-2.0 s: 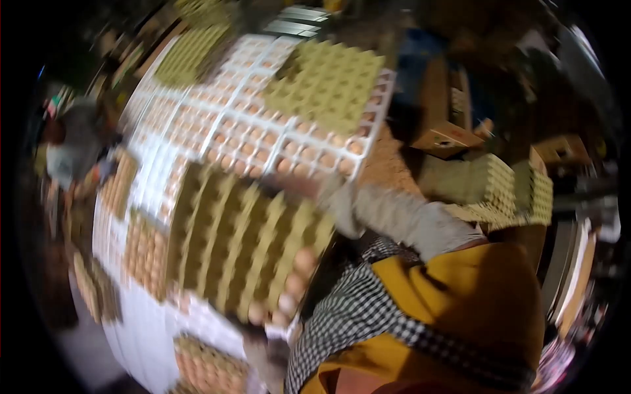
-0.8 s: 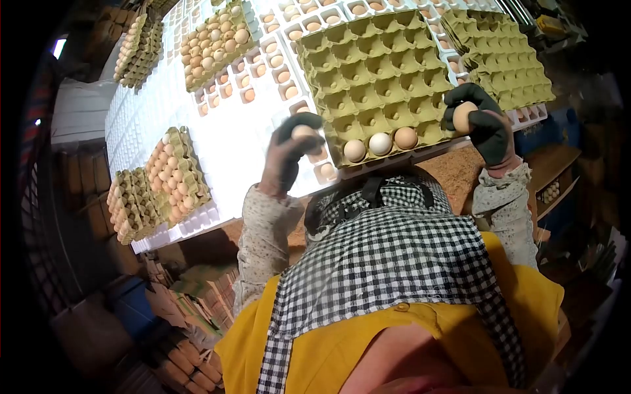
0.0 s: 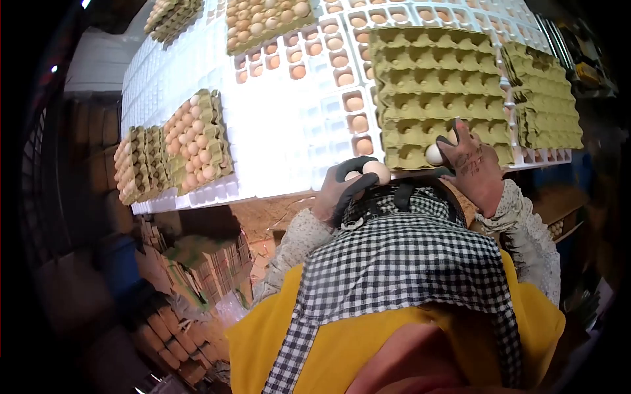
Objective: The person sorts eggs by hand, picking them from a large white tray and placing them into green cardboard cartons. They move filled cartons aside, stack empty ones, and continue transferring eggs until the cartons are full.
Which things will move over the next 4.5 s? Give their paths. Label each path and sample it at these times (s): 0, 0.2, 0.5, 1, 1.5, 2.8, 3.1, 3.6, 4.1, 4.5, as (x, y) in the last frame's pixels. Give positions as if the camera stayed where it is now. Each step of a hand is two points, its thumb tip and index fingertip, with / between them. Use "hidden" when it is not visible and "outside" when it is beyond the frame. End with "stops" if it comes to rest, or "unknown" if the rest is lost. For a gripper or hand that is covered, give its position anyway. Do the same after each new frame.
green cardboard egg tray: (441, 97) (441, 97) (441, 97) (441, 97) (433, 98) (546, 93) stops
brown egg: (353, 178) (308, 154) hidden hidden hidden hidden hidden hidden hidden hidden
light brown egg: (377, 172) (326, 143) (299, 87) (303, 91) stops
white egg: (436, 154) (435, 147) (317, 95) (312, 88) (324, 86) stops
brown egg: (469, 130) (455, 125) (316, 73) hidden hidden hidden hidden hidden hidden hidden
light brown egg: hidden hidden hidden hidden hidden (392, 75) (392, 75) (393, 74) (372, 94) (317, 166)
left hand: (372, 175)/(373, 164) (322, 145)/(321, 134) (295, 92)/(288, 81) (287, 77)/(283, 64) (320, 130)/(324, 112) (374, 114)/(373, 103) (393, 105)/(387, 90) (380, 77)/(373, 55) (367, 100)/(376, 101) (313, 170)/(322, 166)
right hand: (448, 173)/(447, 148) (444, 160)/(441, 130) (327, 97)/(319, 85) (308, 99)/(306, 81) (436, 154)/(441, 116) (480, 113)/(481, 93) (464, 100)/(458, 82) (492, 62)/(490, 40) (488, 47)/(480, 31) (478, 57)/(470, 42)

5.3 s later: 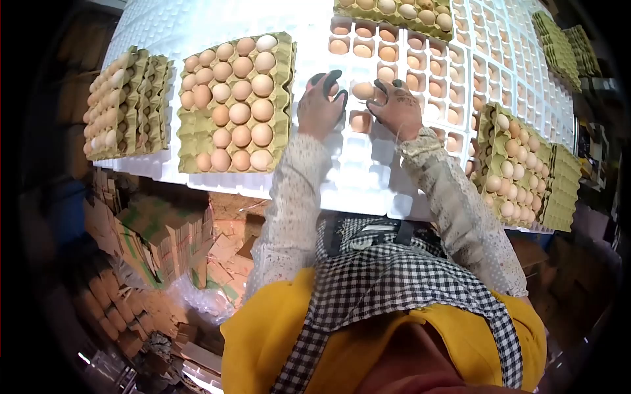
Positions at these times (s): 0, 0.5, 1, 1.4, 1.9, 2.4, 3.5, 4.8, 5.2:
brown egg: (514, 129) (514, 129) (514, 129) (514, 129) (532, 99) hidden hidden hidden hidden
left hand: (344, 98)/(336, 78) (354, 64)/(349, 46) (505, 135)/(515, 117) (529, 126)/(522, 112) (546, 119)/(541, 98) (528, 138)/(525, 125) (363, 157)/(365, 129) (534, 168)/(529, 153) (517, 183)/(509, 173)
right hand: (369, 100)/(380, 80) (399, 107)/(408, 79) (526, 166)/(529, 152) (567, 176)/(564, 158) (575, 169)/(571, 152) (545, 178)/(549, 159) (401, 170)/(405, 147) (549, 180)/(551, 166) (538, 187)/(539, 179)

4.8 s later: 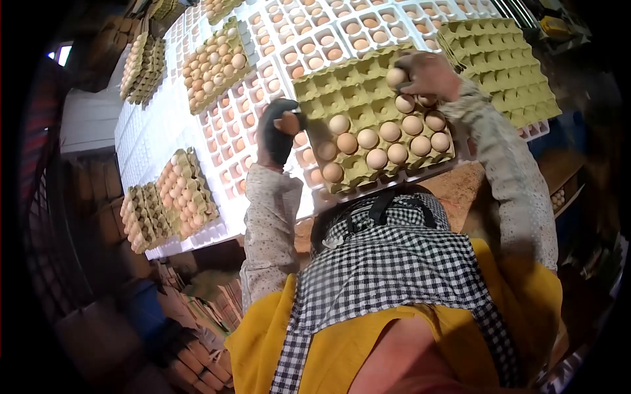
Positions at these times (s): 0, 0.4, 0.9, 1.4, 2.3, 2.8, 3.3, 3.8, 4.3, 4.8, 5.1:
left hand: (306, 114)/(302, 104) (347, 130)/(338, 126) (259, 208)/(249, 200) (260, 182)/(254, 167) (323, 189)/(310, 169) (325, 188)/(312, 168) (335, 183)/(321, 166) (326, 188)/(313, 174) (315, 183)/(311, 169) (419, 136)/(421, 115) (385, 78)/(391, 73)
right hand: (407, 86)/(401, 66) (417, 101)/(413, 92) (336, 185)/(316, 157) (276, 200)/(269, 187) (434, 270)/(429, 275) (426, 281)/(423, 279) (407, 284)/(402, 284) (429, 271)/(426, 271) (468, 204)/(477, 192) (463, 146)/(470, 126) (448, 140)/(444, 115)

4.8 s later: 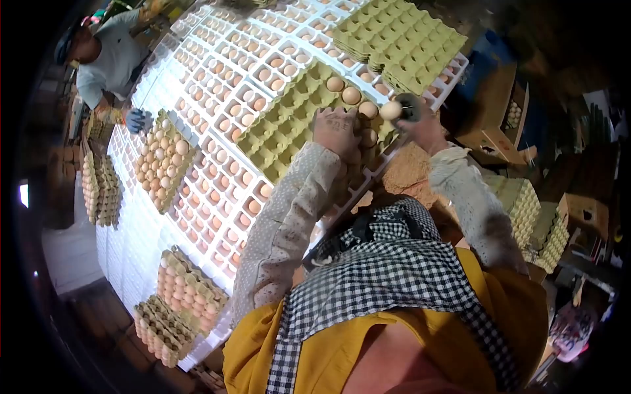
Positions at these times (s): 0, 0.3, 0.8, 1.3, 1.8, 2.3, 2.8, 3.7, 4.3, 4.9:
left hand: (357, 133)/(350, 116) (305, 101)/(308, 95) (335, 150)/(324, 140) (354, 146)/(344, 138) (258, 273)/(244, 270) (257, 293)/(248, 281) (243, 277)/(232, 270) (303, 198)/(276, 170) (160, 150)/(152, 148) (271, 200)/(263, 179)
right hand: (397, 119)/(393, 100) (383, 123)/(369, 105) (353, 77)/(343, 65) (337, 54)/(330, 56) (312, 251)/(289, 236) (272, 285)/(258, 282) (277, 268)/(259, 260) (322, 141)/(310, 111) (313, 216)/(301, 191) (341, 182)/(324, 164)

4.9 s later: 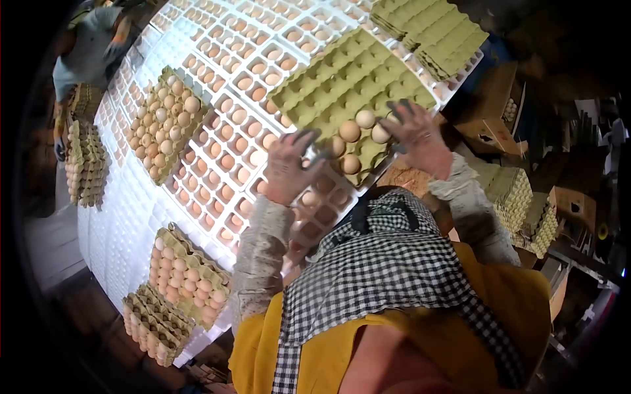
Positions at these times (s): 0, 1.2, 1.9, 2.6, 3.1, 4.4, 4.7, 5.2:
left hand: (321, 155)/(315, 128) (317, 152)/(309, 140) (319, 265)/(306, 260) (245, 306)/(237, 301) (259, 295)/(242, 292) (264, 269)/(242, 267) (264, 274)/(241, 265) (338, 177)/(315, 156)
right hand: (398, 139)/(385, 117) (441, 135)/(422, 124) (364, 172)/(343, 156) (247, 284)/(231, 284) (201, 258)/(193, 253) (211, 264)/(196, 258) (259, 241)/(245, 228) (416, 74)/(403, 61)

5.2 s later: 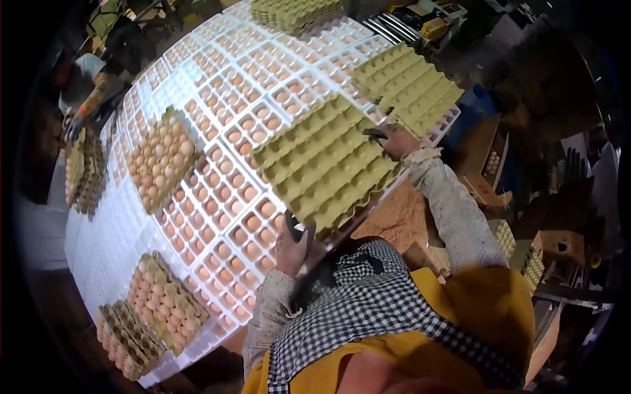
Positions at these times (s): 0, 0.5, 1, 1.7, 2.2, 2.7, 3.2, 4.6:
green cardboard egg tray: (330, 163) (418, 92) (409, 88) stops
green cardboard egg tray: hidden (333, 163) (329, 164) (250, 242) (251, 250) stops
light brown egg: hidden (275, 146) (275, 147) (186, 241) (183, 245) (181, 249) (178, 252) hidden
light brown egg: hidden (290, 137) (289, 137) (200, 226) (193, 233) (180, 234) (165, 235) hidden
left hand: (304, 231)/(285, 211) (310, 209)/(295, 200) (312, 200)/(302, 193) (236, 283)/(226, 274) (190, 248)/(179, 234) (202, 236)/(195, 218) (160, 238)/(161, 221) (128, 228)/(127, 221)
right hand: (382, 139)/(371, 127) (436, 107)/(441, 102) (362, 132)/(369, 120) (274, 214)/(281, 200) (207, 226)/(190, 215) (210, 201)/(209, 192) (235, 164)/(237, 159) (133, 226)/(129, 218)

